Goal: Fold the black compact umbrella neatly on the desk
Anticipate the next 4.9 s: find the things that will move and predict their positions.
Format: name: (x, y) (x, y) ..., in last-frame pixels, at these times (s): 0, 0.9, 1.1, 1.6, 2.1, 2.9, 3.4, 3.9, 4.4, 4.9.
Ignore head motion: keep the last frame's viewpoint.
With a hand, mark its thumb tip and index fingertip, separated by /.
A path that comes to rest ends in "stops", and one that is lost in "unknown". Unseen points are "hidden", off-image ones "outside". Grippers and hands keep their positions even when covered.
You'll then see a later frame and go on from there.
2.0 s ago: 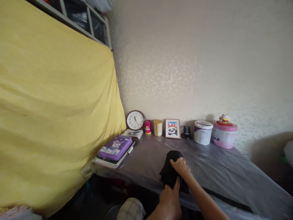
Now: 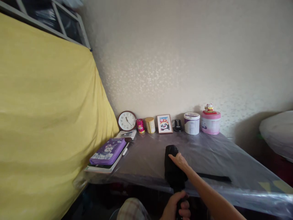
black compact umbrella: (175, 174) (170, 172) (169, 172) (170, 172) (170, 171) (168, 173) stops
left hand: (185, 191)/(187, 198) (184, 196)/(174, 188) (178, 187)/(179, 192) (184, 191)/(178, 195) (180, 190)/(177, 193) (178, 194)/(171, 189) (179, 195)/(178, 200) (177, 194)/(173, 194) (171, 194)/(166, 189) (176, 193)/(173, 201)
right hand: (170, 154)/(177, 156) (166, 150)/(169, 151) (166, 148)/(166, 149) (165, 148)/(169, 149) (166, 148)/(168, 149) (165, 149)/(168, 150) (165, 148)/(166, 151) (164, 150)/(167, 150) (165, 150)/(168, 149) (166, 149)/(167, 151)

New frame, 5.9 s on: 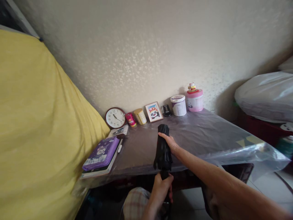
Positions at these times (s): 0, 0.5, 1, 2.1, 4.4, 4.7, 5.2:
black compact umbrella: (164, 158) (165, 157) (167, 156) (164, 158) (162, 150) (160, 151) (156, 150)
left hand: (174, 174)/(172, 177) (171, 173)/(170, 173) (176, 171)/(174, 176) (168, 158)/(168, 154) (157, 153)/(164, 150) (159, 152)/(161, 146) (158, 151)/(157, 148)
right hand: (159, 134)/(160, 136) (161, 132)/(162, 135) (161, 131)/(161, 135) (157, 137)/(159, 139) (164, 147)/(168, 153) (166, 151)/(169, 156) (162, 147)/(162, 148)

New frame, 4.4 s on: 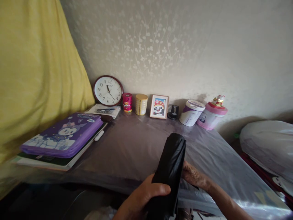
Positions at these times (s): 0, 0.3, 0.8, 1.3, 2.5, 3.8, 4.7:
black compact umbrella: (168, 176) (165, 174) (157, 168) (158, 169) (161, 169) (165, 172) (166, 175)
left hand: (168, 187)/(174, 180) (170, 184)/(169, 169) (161, 172)/(158, 164) (165, 176)/(162, 168) (164, 171)/(166, 167) (173, 182)/(168, 169) (170, 182)/(170, 175)
right hand: (172, 170)/(173, 179) (171, 176)/(174, 186) (171, 172)/(167, 170) (173, 170)/(166, 171) (174, 152)/(172, 147) (165, 143)/(162, 147) (168, 141)/(165, 143)

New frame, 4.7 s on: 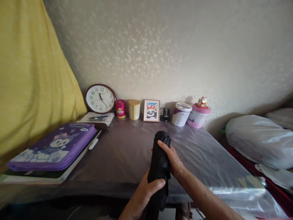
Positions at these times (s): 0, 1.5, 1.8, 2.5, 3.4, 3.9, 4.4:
black compact umbrella: (160, 172) (152, 170) (153, 171) (153, 167) (146, 166) stops
left hand: (164, 177)/(164, 172) (150, 169)/(158, 182) (147, 164)/(161, 177) (147, 168)/(151, 184) (144, 189)/(128, 165) (133, 194)/(135, 164) (129, 194)/(135, 164)
right hand: (160, 141)/(158, 143) (161, 153)/(155, 154) (160, 151)/(156, 153) (161, 154)/(158, 152) (147, 152)/(151, 160) (159, 159)/(159, 155) unknown

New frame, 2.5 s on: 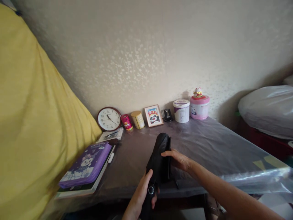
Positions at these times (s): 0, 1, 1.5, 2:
left hand: (152, 168)/(159, 182) (153, 186)/(137, 169) (147, 193)/(144, 167) (144, 194)/(144, 167)
right hand: (162, 154)/(160, 153) (152, 155)/(158, 161) (166, 159)/(166, 155) unknown

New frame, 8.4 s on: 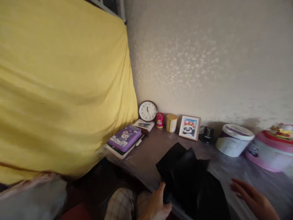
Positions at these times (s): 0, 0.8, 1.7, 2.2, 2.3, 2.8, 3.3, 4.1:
black compact umbrella: (189, 182) (190, 182) (193, 186) (195, 191) stops
left hand: (169, 205)/(167, 183) (165, 209)/(166, 185) (168, 210)/(168, 188) (167, 214)/(164, 185) (170, 215)/(165, 179) (173, 214)/(175, 187) (174, 214)/(177, 192) (174, 214)/(174, 193)

